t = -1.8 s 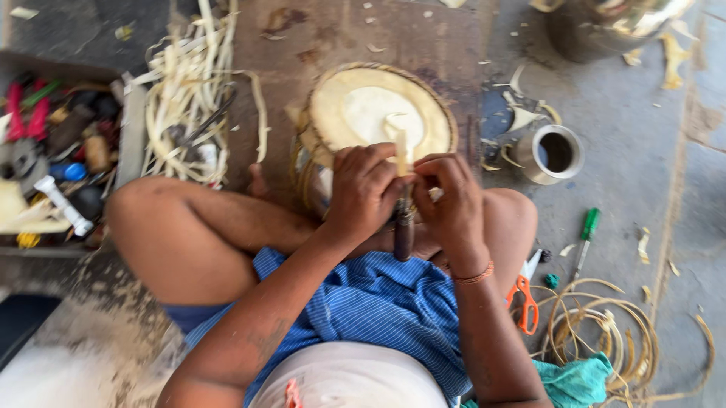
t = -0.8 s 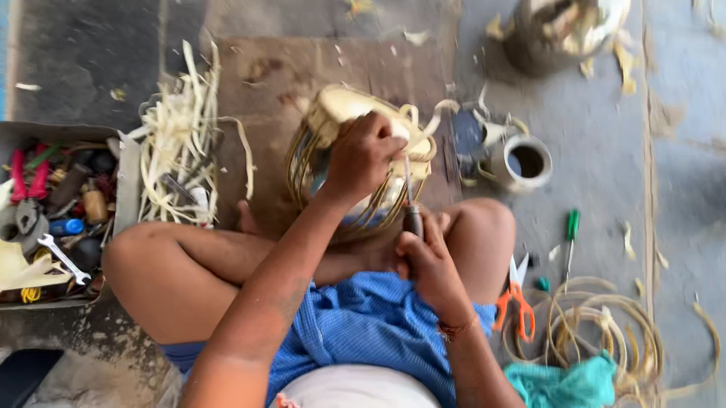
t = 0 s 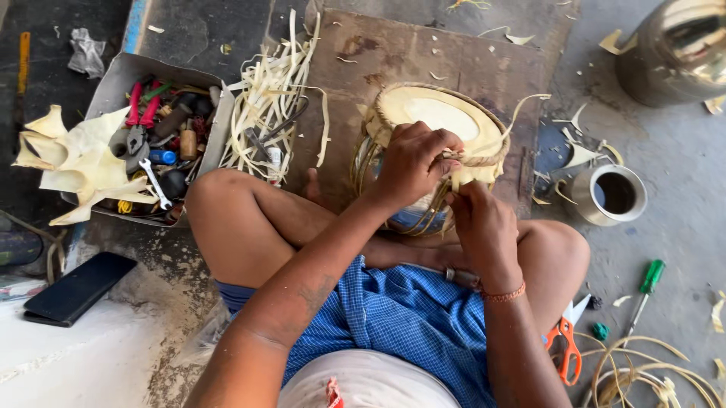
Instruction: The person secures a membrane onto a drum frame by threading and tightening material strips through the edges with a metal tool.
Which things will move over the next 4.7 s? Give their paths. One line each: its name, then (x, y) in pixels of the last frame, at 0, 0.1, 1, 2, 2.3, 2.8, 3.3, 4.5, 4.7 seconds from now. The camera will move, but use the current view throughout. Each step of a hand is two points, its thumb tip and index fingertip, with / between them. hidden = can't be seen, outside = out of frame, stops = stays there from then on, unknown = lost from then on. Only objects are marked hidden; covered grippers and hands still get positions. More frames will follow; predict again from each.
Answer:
small drum with hide membrane: (433, 150) (433, 146) (432, 147) (431, 143) (438, 146) (426, 144) (426, 146) (454, 166) (451, 161)
wooden-handled metal awl: (456, 275) (456, 275) (469, 276) (470, 224) (459, 202) (439, 216) (443, 236) (448, 260) (448, 260)
pale rawhide lacing strip: (507, 130) (507, 121) (483, 104) (483, 104) (483, 104) (483, 104) (483, 104) (471, 189) (459, 183)
left hand: (462, 163)/(456, 148) (462, 162)/(458, 143) (455, 158)/(455, 125) (467, 163)/(443, 135) (472, 169)/(452, 154) (457, 153)/(448, 139) (450, 174)/(444, 169) (456, 204)/(450, 188) (454, 207)/(449, 195)
right hand: (451, 194)/(461, 195) (454, 196)/(460, 196) (469, 298)/(471, 266) (486, 233)/(475, 209) (477, 214)/(467, 192) (432, 232)/(455, 208) (499, 163)/(450, 191) (466, 218)/(466, 176) (462, 220)/(453, 181)

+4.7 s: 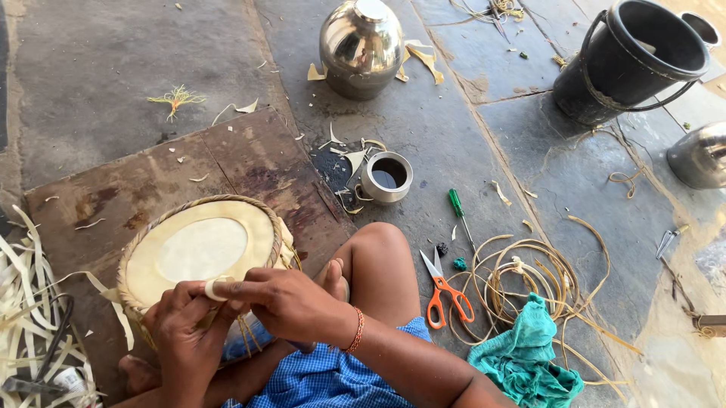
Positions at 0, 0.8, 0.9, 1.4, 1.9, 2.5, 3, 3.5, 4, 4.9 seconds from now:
small drum with hide membrane: (206, 266) (179, 274) (175, 275) (175, 271) (178, 263) (177, 275) (177, 272) (181, 275) (177, 275) (164, 272)
wooden-handled metal awl: (299, 343) (299, 343) (299, 343) (266, 319) (276, 296) (303, 355) stops
pale rawhide lacing strip: (216, 289) (201, 286) (198, 286) (202, 280) (210, 251) (246, 295) (256, 306) (237, 301) (254, 289) (231, 277)
left hand: (241, 300)/(229, 293) (215, 290)/(198, 299) (216, 290)/(199, 299) (226, 281)/(215, 290) (212, 257)/(215, 260) (219, 282)/(212, 271) (225, 287)/(212, 278) (220, 292)/(225, 283) (224, 269)/(216, 268) (210, 278)/(195, 277)
right hand: (254, 306)/(214, 286) (251, 276)/(246, 264) (258, 286)/(264, 278) (261, 349)/(270, 314) (284, 341)/(276, 310) (270, 302)/(267, 290) (273, 327)/(288, 323) (238, 316)/(260, 310) (250, 398)/(254, 373) (226, 291)/(245, 279)

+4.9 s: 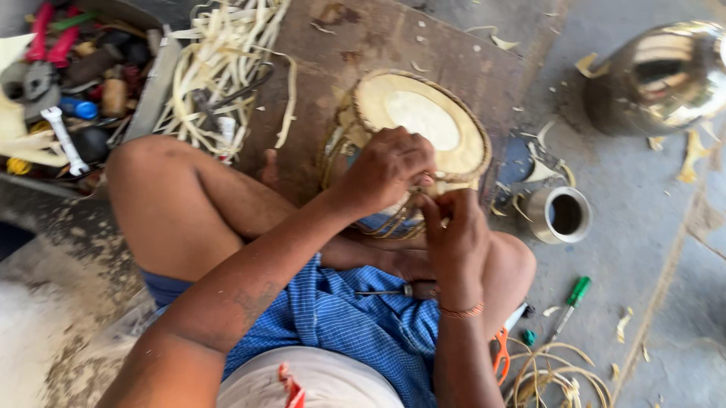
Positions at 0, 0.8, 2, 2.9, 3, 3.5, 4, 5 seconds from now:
small drum with hide membrane: (411, 145) (409, 119) (405, 169) (408, 161) (406, 158) (413, 143) (398, 164) (405, 157)
wooden-handled metal awl: (408, 290) (410, 295) (635, 222) (433, 166) (453, 132) (435, 170) (422, 196) (413, 175)
pale rawhide lacing strip: (429, 190) (392, 271) (392, 271) (392, 271) (392, 271) (392, 271) (392, 271) (351, 266)
left hand: (432, 181)/(427, 171) (432, 126)/(426, 117) (386, 210)/(391, 196) (393, 202)/(398, 187) (387, 194)/(395, 177) (382, 189)/(386, 174) (386, 197)/(388, 183) (369, 231)/(363, 237)
right hand: (423, 199)/(443, 205) (421, 301)/(414, 281) (649, 242)/(679, 243) (484, 118)/(449, 122) (463, 120)/(430, 137) (403, 109)/(394, 127) (449, 117)/(441, 117) (348, 281)/(350, 283)

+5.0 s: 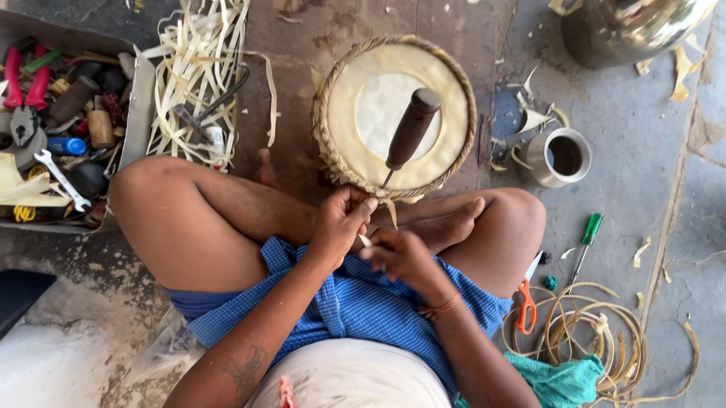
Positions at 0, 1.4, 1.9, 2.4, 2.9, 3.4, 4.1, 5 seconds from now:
wooden-handled metal awl: (408, 136) (408, 116) (406, 115) (403, 122) (406, 127) (409, 123) (411, 128) (411, 128)
pale rawhide lacing strip: (365, 236) (375, 216) stops
left hand: (376, 199)/(371, 205) (375, 208)/(375, 202) (379, 207)/(380, 200) (384, 208)/(383, 203) (399, 252)/(383, 225) (353, 252)/(352, 224) (342, 252)/(342, 240) (385, 282)/(385, 272)
right hand: (364, 250)/(367, 252) (395, 81)/(409, 79) (393, 85)/(404, 80) (392, 88)/(402, 81) (400, 84)/(409, 78) stops

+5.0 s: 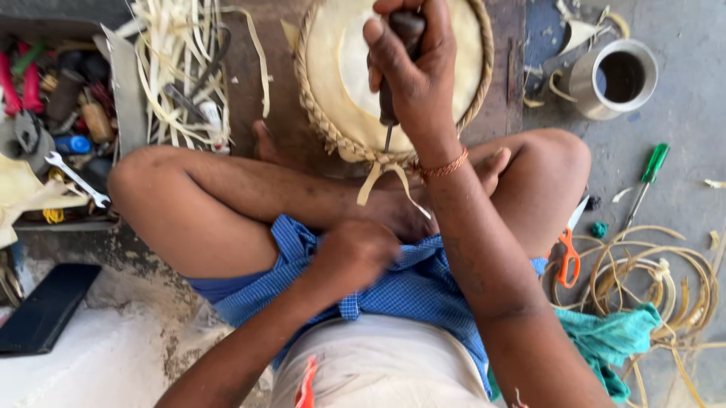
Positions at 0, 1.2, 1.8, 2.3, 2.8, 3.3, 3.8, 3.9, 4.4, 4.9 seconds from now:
small drum with hide membrane: (391, 70) (414, 70) (415, 78) (416, 68) (416, 55) (425, 61) (435, 62) (437, 67) (447, 42) (447, 54)
wooden-handled metal awl: (392, 82) (453, 238) (472, 263) (472, 263) (472, 263) (472, 263) (665, 237) (714, 230) (701, 74) outside
pale rawhide lacing strip: (369, 185) (369, 185) (410, 147) (462, 177) (494, 125) (413, 163) (426, 184) stops
left hand: (390, 257)/(389, 245) (391, 177)/(408, 165) (389, 169)/(394, 147) (412, 160)/(405, 145) (414, 132)/(408, 112) (415, 128)/(402, 117) (403, 155)/(414, 137) (403, 156)/(417, 137) (413, 149)/(422, 129) (422, 138)/(419, 130)
right hand: (372, 26)/(383, 20) (479, 265)/(452, 218) (423, 176)/(433, 153) (417, 150)/(423, 137) (447, 105)/(462, 102) (416, 194)/(417, 187) (522, 240)/(529, 228) (633, 202)/(665, 188) (674, 78)/(710, 65) outside

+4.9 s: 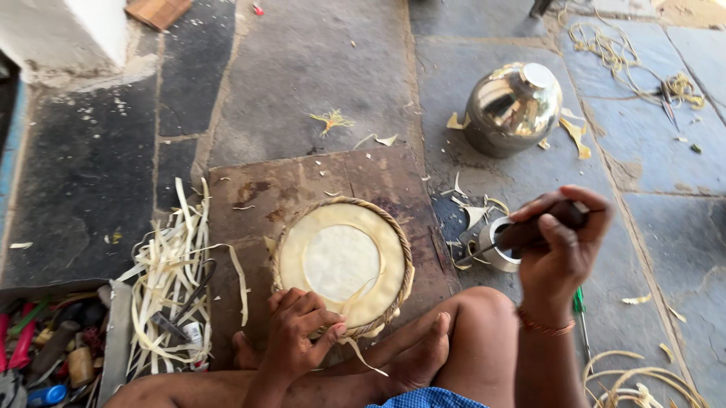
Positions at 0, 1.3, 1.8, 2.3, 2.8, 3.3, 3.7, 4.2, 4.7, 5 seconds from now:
small drum with hide membrane: (343, 266) (306, 267) (312, 262) (324, 263) (319, 277) (328, 306) stops
wooden-handled metal awl: (524, 232) (339, 281) (316, 271) (314, 281) (318, 314) (323, 330) stops
pale rawhide lacing strip: (363, 358) (363, 358) (363, 358) (363, 358) (363, 358) (352, 384) (337, 393) (342, 358) (340, 368) (333, 364)
left hand: (344, 328)/(342, 321) (337, 330)/(334, 314) (331, 324)/(331, 300) (325, 328)/(321, 303) (328, 334)/(324, 317) (342, 385)/(337, 383) (332, 367)/(331, 370) (327, 361)/(327, 362) (336, 364)/(344, 354) (346, 368)/(348, 356)
right hand: (550, 217)/(565, 197) (404, 247)/(399, 245) (364, 254)/(353, 251) (312, 247)/(304, 260) (318, 272)/(313, 292) outside (380, 327)/(386, 329) (410, 219)/(397, 200) (358, 379)/(356, 380) (354, 371)/(359, 364)

